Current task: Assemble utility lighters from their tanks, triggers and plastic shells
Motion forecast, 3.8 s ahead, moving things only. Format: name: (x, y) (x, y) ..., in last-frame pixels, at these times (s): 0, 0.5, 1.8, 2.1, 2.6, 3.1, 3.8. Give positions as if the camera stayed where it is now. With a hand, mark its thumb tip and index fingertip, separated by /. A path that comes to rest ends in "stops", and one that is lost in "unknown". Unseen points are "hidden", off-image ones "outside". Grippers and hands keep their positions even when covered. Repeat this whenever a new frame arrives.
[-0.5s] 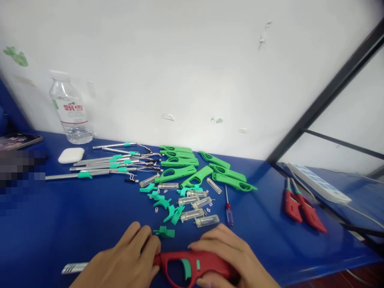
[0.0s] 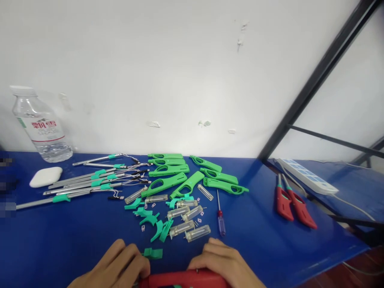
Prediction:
red utility lighter with metal nozzle: (179, 280) (181, 274) (194, 278) (210, 286) (214, 252) (224, 242) (221, 248)
right hand: outside/(182, 278) outside/(189, 268) outside/(198, 271) outside/(207, 255) outside/(222, 242) (252, 282)/(245, 251) outside/(246, 256)

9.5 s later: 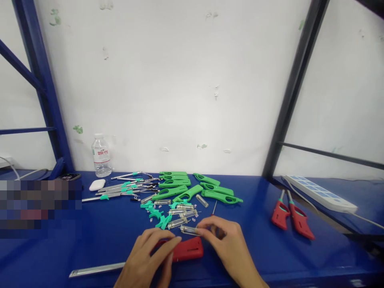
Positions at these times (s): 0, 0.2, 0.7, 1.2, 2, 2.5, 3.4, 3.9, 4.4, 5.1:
small screwdriver with purple and red handle: (214, 210) (214, 210) (214, 210) (214, 210) (214, 210) (214, 210) (214, 210) (214, 210) (212, 219) (231, 204)
left hand: (167, 253)/(180, 238) (174, 257)/(186, 246) (175, 255)/(189, 248) (175, 254)/(189, 245) (175, 255)/(190, 244) (174, 254)/(189, 245) (174, 255)/(189, 247) (178, 256)/(186, 252) (171, 258)/(195, 250) (174, 260)/(198, 249)
right hand: (196, 224)/(197, 230) (198, 227)/(199, 234) (196, 237)/(198, 244) (197, 237)/(200, 244) (196, 236)/(199, 241) (197, 232)/(200, 241) (196, 236)/(201, 249) (213, 219)/(209, 222) (215, 226)/(208, 227) (228, 197)/(226, 207)

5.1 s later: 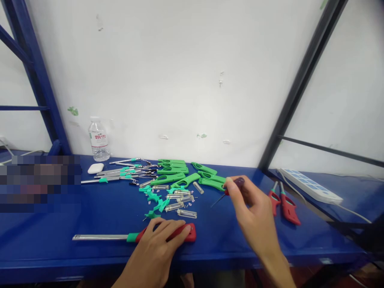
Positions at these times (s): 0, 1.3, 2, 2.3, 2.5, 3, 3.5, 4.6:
small screwdriver with purple and red handle: (229, 190) (201, 200) (202, 206) (199, 204) (198, 204) (198, 205) (203, 206) (203, 212)
left hand: (171, 238)/(194, 230) (178, 237)/(193, 230) stops
right hand: (227, 184)/(224, 193) (194, 193)/(200, 206) (200, 195)/(196, 191) (199, 193)/(187, 188) (194, 195)/(187, 188) (201, 192)/(190, 185) (204, 193)/(198, 193) (201, 195)/(206, 208)

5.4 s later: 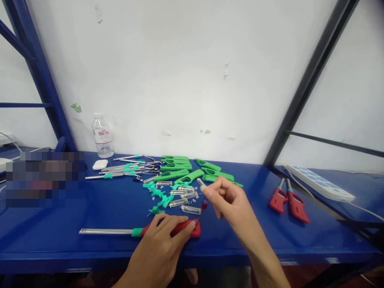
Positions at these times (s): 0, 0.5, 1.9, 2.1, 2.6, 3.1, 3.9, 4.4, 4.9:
red utility lighter with metal nozzle: (177, 229) (177, 229) (176, 228) (177, 228) (177, 228) (177, 228) (177, 229) (166, 217) (184, 210)
small screwdriver with purple and red handle: (205, 205) (205, 205) (206, 209) (208, 207) (209, 206) (216, 200) (214, 204) (217, 206) hidden
right hand: (202, 185)/(211, 197) (209, 183)/(199, 198) (200, 193)/(199, 205) (209, 189)/(205, 204) (200, 187)/(220, 200) (221, 202)/(225, 204) (215, 194)/(216, 206) (176, 219)/(180, 252) (182, 192)/(183, 198)

